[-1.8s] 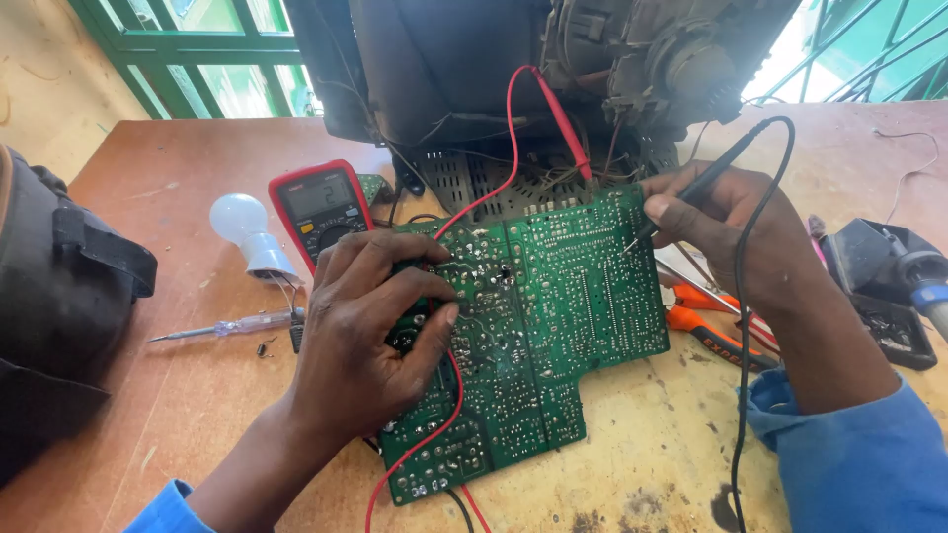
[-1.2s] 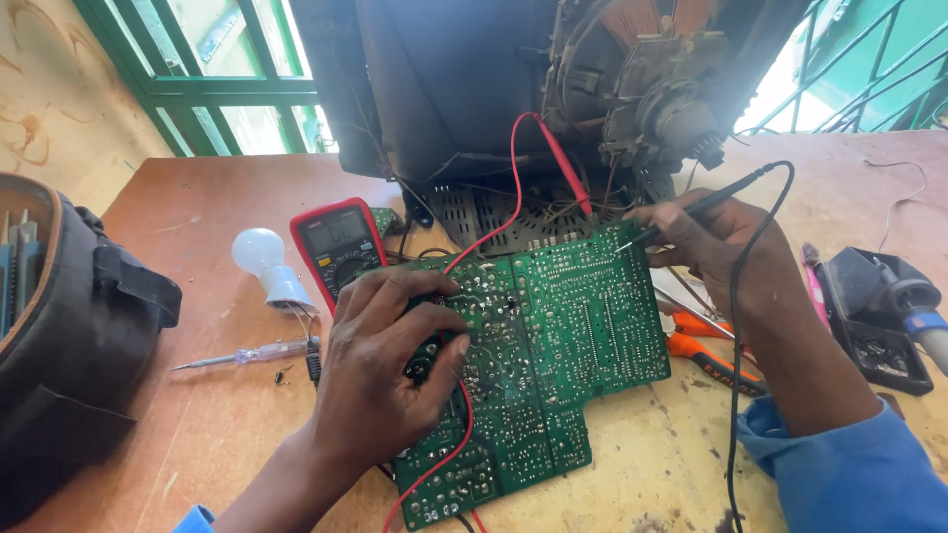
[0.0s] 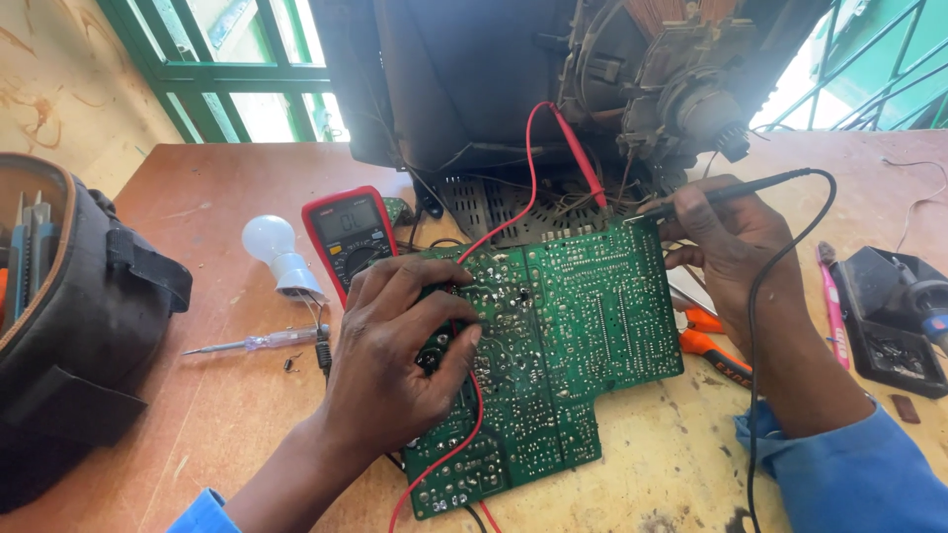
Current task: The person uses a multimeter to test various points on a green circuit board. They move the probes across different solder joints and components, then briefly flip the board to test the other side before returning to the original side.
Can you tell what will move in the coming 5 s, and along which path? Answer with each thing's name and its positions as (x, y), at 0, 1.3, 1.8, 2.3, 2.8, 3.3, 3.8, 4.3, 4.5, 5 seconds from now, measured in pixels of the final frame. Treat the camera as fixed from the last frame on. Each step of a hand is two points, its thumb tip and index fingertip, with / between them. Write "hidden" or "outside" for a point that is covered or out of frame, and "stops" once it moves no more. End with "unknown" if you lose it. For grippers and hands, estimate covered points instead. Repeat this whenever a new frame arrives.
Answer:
black multimeter probe: (704, 198) (699, 205) (736, 219) (574, 368) (572, 368) (593, 371) (599, 381) stops
left hand: (478, 322)/(472, 324) (460, 316)/(441, 266) (440, 314)/(439, 269) (429, 314)/(441, 273) (420, 318)/(441, 282) (426, 314)/(441, 288) (426, 314)/(444, 286) (428, 313)/(446, 288) (426, 314)/(444, 286) (443, 315)/(448, 315)
right hand: (681, 192)/(680, 205) (671, 195)/(658, 209) (660, 215)/(665, 223) (551, 378)/(532, 356) (546, 379)/(530, 355) (555, 383)/(557, 375) (547, 390)/(555, 391) (549, 394)/(560, 397) stops

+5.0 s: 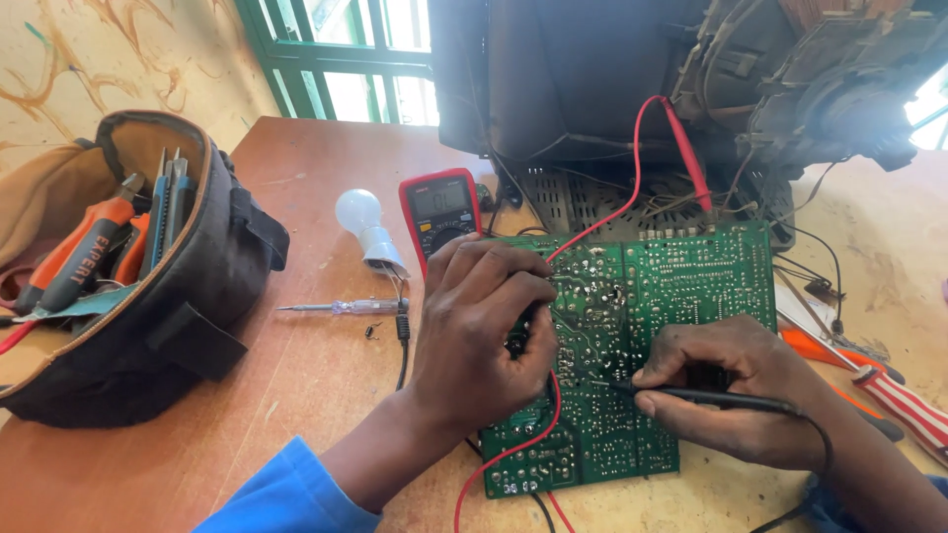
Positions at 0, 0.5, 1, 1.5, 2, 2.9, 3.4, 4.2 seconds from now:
black multimeter probe: (696, 395) (693, 393) (691, 395) (691, 377) (684, 379) (684, 370) (685, 372) (687, 381)
right hand: (638, 399)/(650, 404) (638, 399)/(650, 402) (637, 401)/(646, 406) (641, 382)/(644, 376) (638, 384)/(638, 379) (642, 374)/(643, 368) (641, 377)/(642, 373) (638, 388)/(635, 372)

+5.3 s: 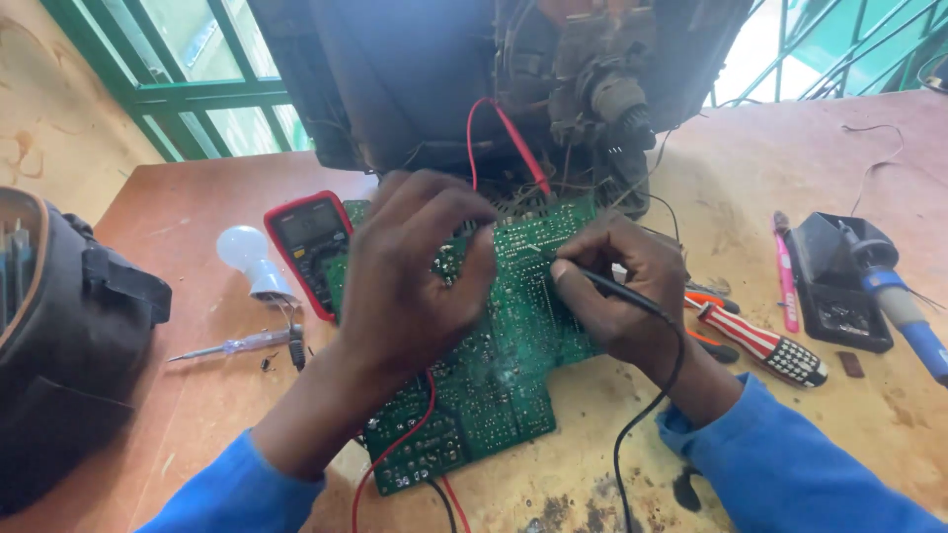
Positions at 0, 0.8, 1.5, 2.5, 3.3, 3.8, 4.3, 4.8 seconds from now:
green circuit board: (474, 333) (449, 327) (440, 331) (438, 339) (428, 349) (405, 353) (414, 346) (414, 346)
black multimeter probe: (595, 278) (572, 247) (599, 211) (579, 215) (570, 213) (475, 266) (476, 300) (484, 316)
red multimeter probe: (523, 151) (453, 134) (453, 127) (469, 138) (403, 104) (298, 322) (363, 359) (382, 367)
left hand: (486, 227)/(490, 229) (490, 158)/(497, 179) (488, 160)/(495, 179) (480, 171)/(502, 198) (443, 131)/(428, 121) (310, 305)/(290, 307) (336, 325)/(329, 331) (357, 344)/(361, 320)
right hand: (561, 261)/(567, 271) (537, 226)/(547, 237) (568, 172)/(552, 166) (546, 201)/(538, 196) (539, 198)/(530, 191) (444, 257)/(450, 239) (453, 294)/(454, 280) (451, 310)/(452, 292)

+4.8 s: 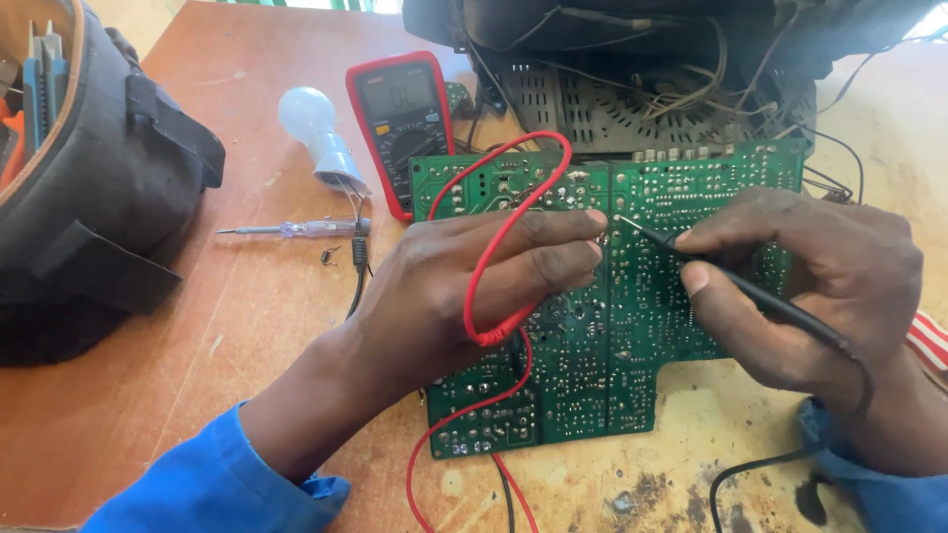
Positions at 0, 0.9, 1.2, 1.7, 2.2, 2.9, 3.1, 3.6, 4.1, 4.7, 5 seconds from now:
black multimeter probe: (733, 281) (737, 280) (739, 286) (735, 286) (734, 285) (743, 295) (742, 296) (738, 296) (735, 296) (796, 204) (844, 167)
red multimeter probe: (530, 303) (528, 300) (531, 303) (531, 299) (531, 301) (534, 325) (532, 324) (531, 323) (528, 316) (429, 228) (393, 189)
left hand: (574, 278)/(595, 250) (571, 269)/(607, 246) (575, 273)/(607, 248) (581, 271)/(608, 252) (581, 271)/(614, 250) (579, 280)/(613, 272) (587, 284)/(613, 273) (581, 281)/(610, 269) (570, 268)/(600, 273) (490, 181)/(497, 162) (442, 150)/(444, 130)
right hand: (686, 262)/(684, 238) (685, 264)/(676, 243) (684, 267)/(676, 245) (686, 270)/(670, 247) (684, 269)/(671, 246) (689, 276)/(674, 262) (685, 276)/(673, 259) (683, 276)/(671, 260) (678, 277)/(669, 259) (740, 164)/(745, 135) (793, 127)/(785, 86)

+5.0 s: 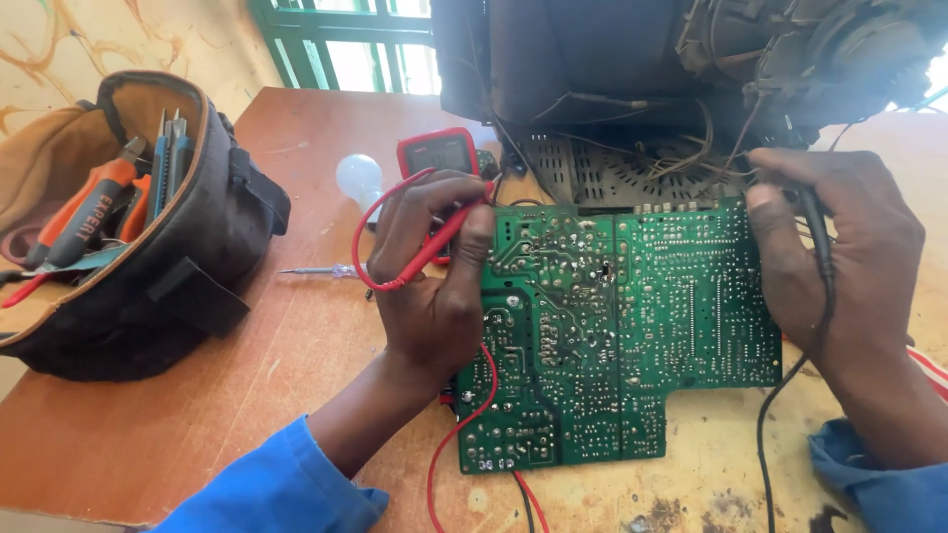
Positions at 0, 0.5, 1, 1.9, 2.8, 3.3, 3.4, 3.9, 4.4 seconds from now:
green circuit board: (610, 326) (635, 307) stops
black multimeter probe: (812, 222) (844, 202) (875, 200) (654, 275) (643, 269) (644, 267) (644, 268) stops
red multimeter probe: (441, 237) (461, 226) (460, 246) (458, 245) (442, 238) stops
left hand: (480, 208)/(482, 193) (497, 197)/(503, 187) (502, 217)/(508, 208) (510, 221)/(511, 218) (489, 220)/(494, 229) (489, 221)/(493, 233) stops
right hand: (765, 190)/(756, 158) (777, 177)/(785, 155) (834, 152)/(805, 134) (640, 296)/(631, 248) (638, 289)/(629, 238) (642, 289)/(624, 240) (642, 288)/(627, 241) (645, 296)/(626, 250) (647, 295)/(624, 247)

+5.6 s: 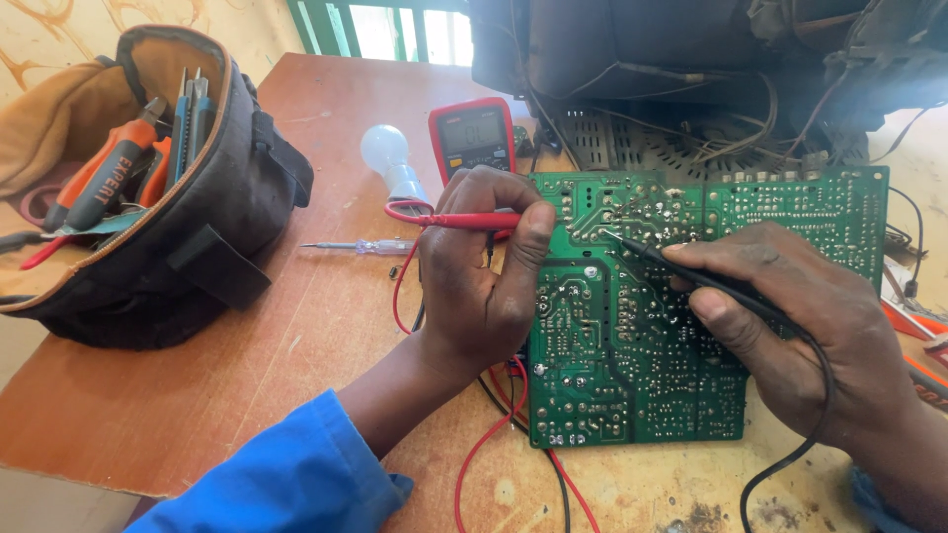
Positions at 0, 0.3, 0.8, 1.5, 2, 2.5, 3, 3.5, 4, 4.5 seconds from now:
black multimeter probe: (699, 278) (697, 279) (689, 284) (685, 284) (686, 286) (683, 289) (681, 290) (682, 290) (697, 319) (688, 318)
red multimeter probe: (483, 221) (482, 222) (487, 225) (497, 229) (508, 235) (519, 247) (519, 246) (521, 245) (524, 253) (529, 256)
left hand: (538, 207)/(536, 222) (539, 210)/(537, 223) (547, 212)/(540, 227) (558, 217)/(547, 230) (568, 218)/(556, 234) (577, 230)/(568, 241) (579, 229)/(569, 244) (582, 228)/(568, 243) (592, 249)/(572, 264) (598, 253)/(570, 267)
right hand: (703, 299)/(674, 251) (702, 302)/(672, 248) (692, 310)/(667, 256) (683, 308)/(666, 260) (684, 308)/(665, 260) (680, 315)/(662, 266) (679, 316)/(657, 265) (683, 315)/(660, 266) (686, 328)/(664, 294) (679, 334)/(661, 302)

